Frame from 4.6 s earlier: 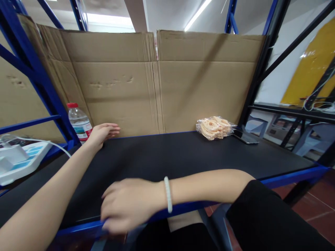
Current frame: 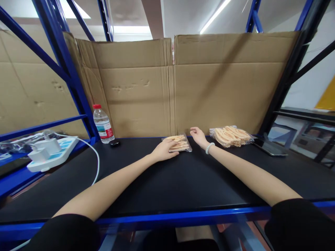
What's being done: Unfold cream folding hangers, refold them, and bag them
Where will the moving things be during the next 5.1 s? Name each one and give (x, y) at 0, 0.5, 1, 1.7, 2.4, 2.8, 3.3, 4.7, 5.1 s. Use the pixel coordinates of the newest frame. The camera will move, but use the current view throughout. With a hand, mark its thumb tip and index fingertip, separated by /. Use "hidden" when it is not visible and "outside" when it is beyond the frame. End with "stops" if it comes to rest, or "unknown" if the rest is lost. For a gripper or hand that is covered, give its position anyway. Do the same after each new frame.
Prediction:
cream folding hanger: hidden hidden hidden hidden hidden hidden (197, 136) (178, 156) (177, 155)
left hand: (177, 153)/(180, 146) (179, 160)/(180, 147) (180, 161)/(179, 145) (180, 161)/(180, 146) (180, 156)/(179, 144) (178, 150)/(178, 139) (176, 146)/(175, 136) (170, 154)/(169, 141) (185, 166)/(184, 163)
right hand: (191, 133)/(188, 131) (186, 145)/(183, 140) (185, 147)/(189, 151) (203, 146)/(205, 147) (188, 148)/(187, 149) (187, 144)/(188, 146) (204, 133)/(203, 133) (190, 151)/(195, 151) (189, 158)/(193, 156)

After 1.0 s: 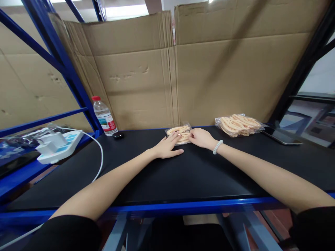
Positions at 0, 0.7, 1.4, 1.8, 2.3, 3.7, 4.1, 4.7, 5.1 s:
cream folding hanger: hidden hidden hidden hidden (201, 125) (182, 146) (180, 145) (176, 148) (172, 149)
left hand: (184, 151)/(182, 135) (184, 151)/(183, 137) (184, 147)/(183, 134) (182, 140)/(181, 130) (180, 136)/(179, 127) (174, 145)/(172, 131) (190, 156)/(189, 153) (188, 159)/(185, 164) (184, 157)/(184, 163)
right hand: (189, 137)/(193, 141) (208, 135)/(210, 136) (192, 138)/(191, 140) (191, 134)/(192, 136) (209, 122)/(208, 123) (195, 141)/(200, 141) (193, 148)/(197, 146) (188, 158)/(196, 163) (187, 153)/(192, 161)

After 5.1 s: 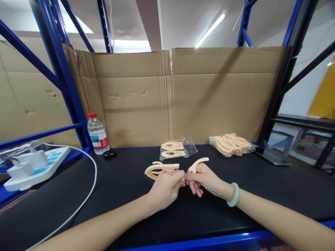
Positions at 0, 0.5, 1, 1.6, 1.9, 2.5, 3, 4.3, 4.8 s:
cream folding hanger: (167, 172) (166, 167) (168, 166) (178, 169) (179, 168) (170, 163) (173, 168) (173, 172) (164, 165)
left hand: (180, 181)/(180, 187) (180, 183)/(178, 185) (180, 184)/(179, 186) (175, 166)/(177, 160) (179, 174)/(178, 167) (181, 168)/(176, 169) (184, 168)/(180, 168) (184, 173)/(181, 178) (174, 164)/(171, 167)
right hand: (183, 177)/(188, 185) (195, 168)/(198, 173) (203, 163)/(210, 170) (186, 170)/(186, 171) (194, 164)/(189, 168) (189, 173)/(191, 172) (189, 174)/(187, 176) (188, 178)/(188, 188) (188, 174)/(182, 181)

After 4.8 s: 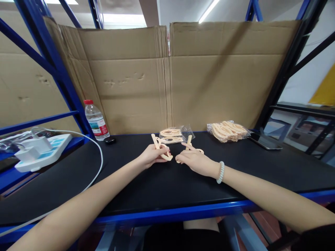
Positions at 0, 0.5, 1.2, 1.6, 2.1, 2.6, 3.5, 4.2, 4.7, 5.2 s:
cream folding hanger: (162, 149) (160, 147) (177, 156) (179, 153) (179, 152) (176, 152) (177, 159) (170, 166) (167, 166) (159, 177)
left hand: (171, 148)/(169, 151) (170, 146)/(167, 149) (184, 162)/(182, 153) (179, 156)/(177, 150) (179, 153)/(178, 149) (175, 150)/(175, 147) (176, 154)/(179, 151) (174, 157)/(175, 159) (173, 158)/(176, 157) (174, 149)/(170, 156)
right hand: (184, 157)/(179, 163) (188, 161)/(186, 165) (180, 148)/(181, 151) (183, 147)/(188, 150) (181, 150)/(183, 144) (180, 152)/(180, 152) (180, 152)/(179, 156) (184, 159)/(185, 165) (183, 158)/(186, 165) (188, 142)/(186, 151)

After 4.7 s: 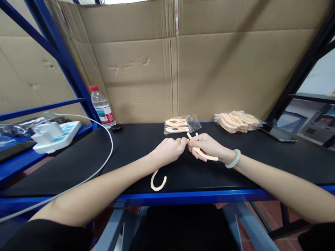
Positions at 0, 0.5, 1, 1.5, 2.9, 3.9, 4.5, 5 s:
cream folding hanger: (173, 153) (164, 163) (174, 158) (175, 157) (176, 138) (175, 138) (173, 139) (174, 136)
cream hanger centre hinge piece: hidden (206, 143) (205, 134) (204, 138) hidden hidden (203, 139) (203, 139)
cream hanger hook piece: hidden hidden hidden hidden hidden hidden (202, 126) (191, 136)
left hand: (178, 145)/(182, 145) (180, 136)/(175, 144) (173, 133)/(172, 138) (173, 132)/(173, 136) (189, 144)/(187, 142) (186, 145)/(183, 149) (186, 152)/(179, 151) (180, 152)/(175, 149)
right hand: (189, 145)/(192, 152) (195, 130)/(192, 139) (206, 121)/(206, 125) (208, 141)/(204, 142) (190, 143)/(194, 143) (186, 148)/(192, 146) (207, 123)/(200, 131) (191, 138)/(190, 140)

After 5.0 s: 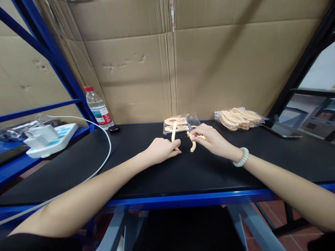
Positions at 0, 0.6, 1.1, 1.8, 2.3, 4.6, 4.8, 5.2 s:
cream folding hanger: (174, 135) (168, 136) (173, 137) (171, 136) (170, 137) (168, 143) (168, 143) hidden
cream hanger hook piece: (192, 135) (186, 139) (182, 142) stops
cream folding hanger: hidden hidden hidden hidden hidden hidden (200, 104) (180, 134)
left hand: (180, 152)/(175, 149) (181, 155)/(182, 153) (177, 152)/(177, 154) (174, 150)/(173, 151) (174, 153)/(174, 151) (161, 115)/(162, 110) (166, 111)/(165, 105) (180, 130)/(179, 132)
right hand: (192, 137)/(191, 139) (183, 146)/(181, 150) (193, 147)/(191, 144) (192, 149)/(192, 148) (192, 143)/(192, 144) unknown

